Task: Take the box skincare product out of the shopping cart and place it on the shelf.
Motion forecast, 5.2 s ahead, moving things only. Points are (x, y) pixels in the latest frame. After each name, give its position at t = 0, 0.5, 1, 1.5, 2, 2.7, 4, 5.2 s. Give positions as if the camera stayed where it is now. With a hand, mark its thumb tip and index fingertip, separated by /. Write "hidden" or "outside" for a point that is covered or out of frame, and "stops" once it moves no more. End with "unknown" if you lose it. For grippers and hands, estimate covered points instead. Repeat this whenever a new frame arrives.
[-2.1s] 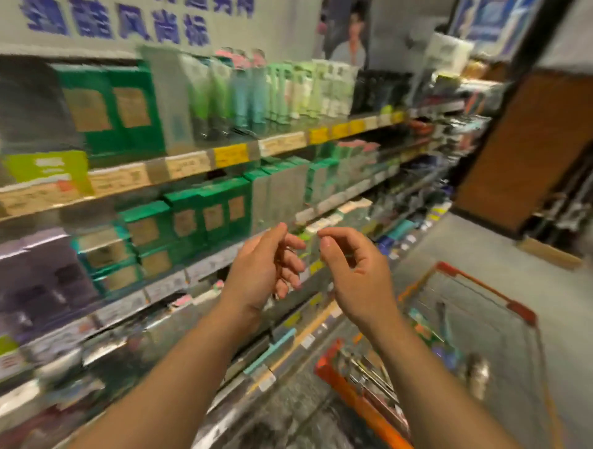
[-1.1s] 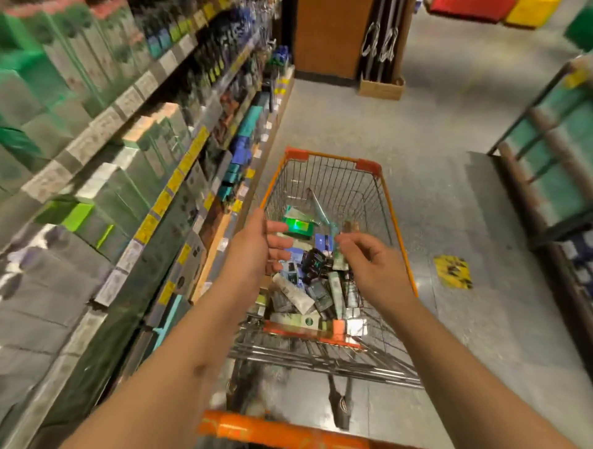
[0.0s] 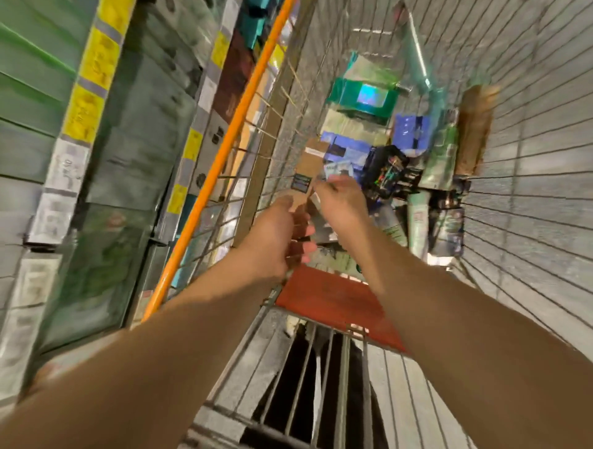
tall gold and orange L'Oreal box: (306, 174) (307, 175) (308, 183) (330, 169) (289, 6) hidden hidden hidden
left hand: (287, 199)/(310, 219) (290, 200)/(309, 216) (310, 207)/(320, 215) (309, 148)/(311, 159) unknown
right hand: (319, 182)/(326, 198) (298, 176)/(301, 178) (299, 179)/(307, 186) (324, 170)/(327, 168) unknown

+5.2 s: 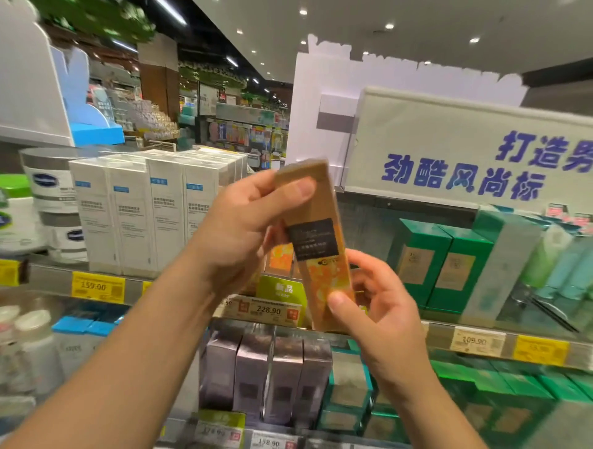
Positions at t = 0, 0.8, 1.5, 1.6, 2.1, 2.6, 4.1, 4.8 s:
tall gold and orange L'Oreal box: (317, 246) (300, 212) (285, 234) stops
left hand: (306, 195)/(317, 183) (314, 177)/(322, 145) (300, 210)/(300, 180) (299, 214)/(301, 173) (309, 216)/(269, 192) (301, 213)/(274, 191) (273, 226)/(273, 201) (272, 228)/(270, 200)
right hand: (332, 298)/(338, 256) (288, 233)/(309, 204) (316, 219)/(329, 211) (316, 219)/(334, 205) (310, 225)/(339, 200) (310, 229)/(327, 216) (294, 228)/(300, 213) (295, 237)/(301, 224)

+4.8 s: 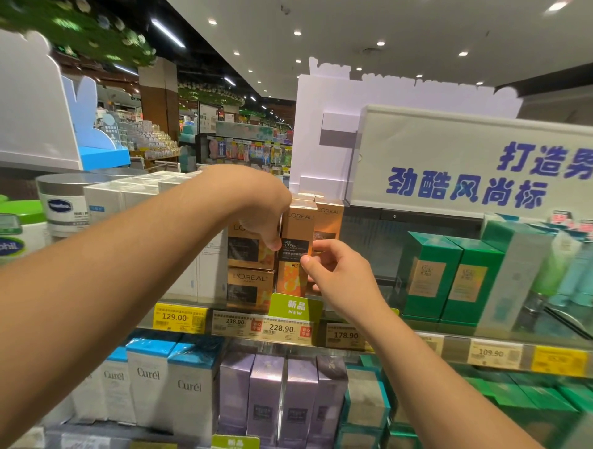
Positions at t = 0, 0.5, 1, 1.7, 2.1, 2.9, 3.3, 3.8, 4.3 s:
left hand: (282, 246)/(278, 218) (298, 234)/(305, 190) (296, 226)/(296, 209) (337, 248)/(344, 186) outside/(529, 325) unknown
right hand: (305, 254)/(311, 240) (310, 246)/(310, 243) (304, 261)/(309, 249) (335, 275)/(334, 258) (526, 443)/(515, 395) unknown

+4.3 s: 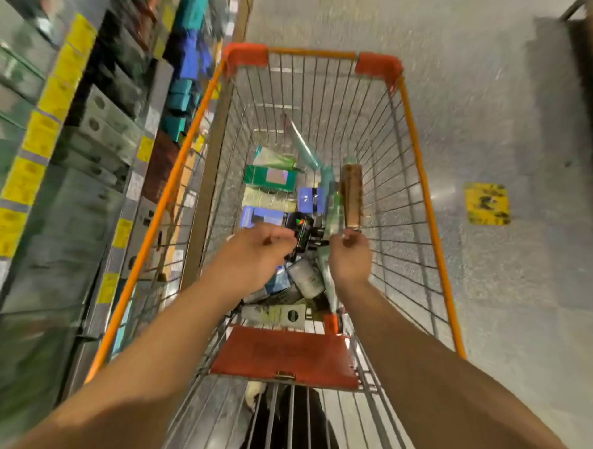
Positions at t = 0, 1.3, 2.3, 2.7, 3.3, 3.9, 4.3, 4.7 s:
tall gold and orange L'Oreal box: (352, 195) (348, 198) (130, 210) hidden hidden hidden hidden hidden
left hand: (300, 234)/(300, 233) (283, 249)/(285, 252) outside/(96, 232) unknown
right hand: (338, 236)/(342, 234) (342, 213)/(343, 228) (117, 347)/(159, 330) unknown

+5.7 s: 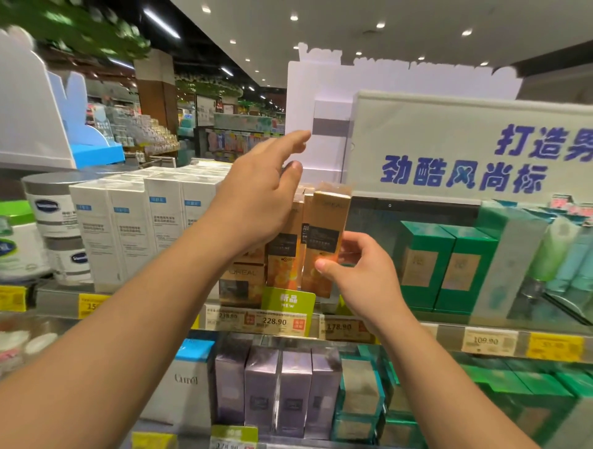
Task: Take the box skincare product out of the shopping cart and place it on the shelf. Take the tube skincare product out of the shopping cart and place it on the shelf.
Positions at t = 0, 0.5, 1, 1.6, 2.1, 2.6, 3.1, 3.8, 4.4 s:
left hand: (295, 160)/(304, 126) (326, 208)/(320, 199) (301, 211)/(313, 210) (319, 223)/(323, 182) (276, 219)/(288, 187) (258, 320)/(279, 301) outside unknown
right hand: (316, 258)/(333, 233) (312, 268)/(323, 244) (294, 255)/(317, 218) (294, 248)/(315, 217) (370, 254)/(370, 239) (410, 356)/(392, 338) outside unknown

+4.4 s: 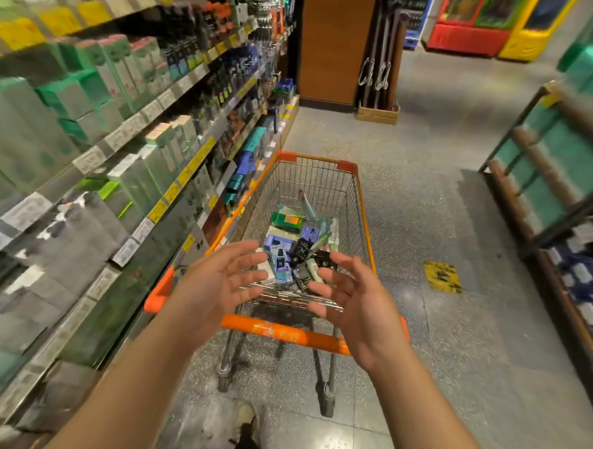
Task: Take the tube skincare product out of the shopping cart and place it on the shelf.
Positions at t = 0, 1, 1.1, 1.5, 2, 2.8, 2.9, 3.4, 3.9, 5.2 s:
green box with a shiny label: (287, 221) (287, 221) (287, 221) (287, 221) (287, 221) (286, 221) (285, 223) (284, 223) (287, 209) (179, 112)
left hand: (248, 245)/(258, 245) (262, 200)/(269, 201) (266, 203)/(274, 204) (271, 210)/(277, 211) (270, 210)/(275, 212) (276, 231)/(282, 234) (276, 233)/(283, 238) (282, 238)/(285, 241) (282, 219)/(285, 216) (160, 77)/(168, 79)
right hand: (350, 258)/(327, 257) (334, 211)/(326, 211) (334, 214)/(327, 215) (321, 218)/(315, 218) (301, 208)/(299, 205) (295, 223)/(298, 214) (294, 226)/(297, 215) (294, 226)/(298, 219) (289, 205)/(290, 212) (179, 97)/(184, 103)

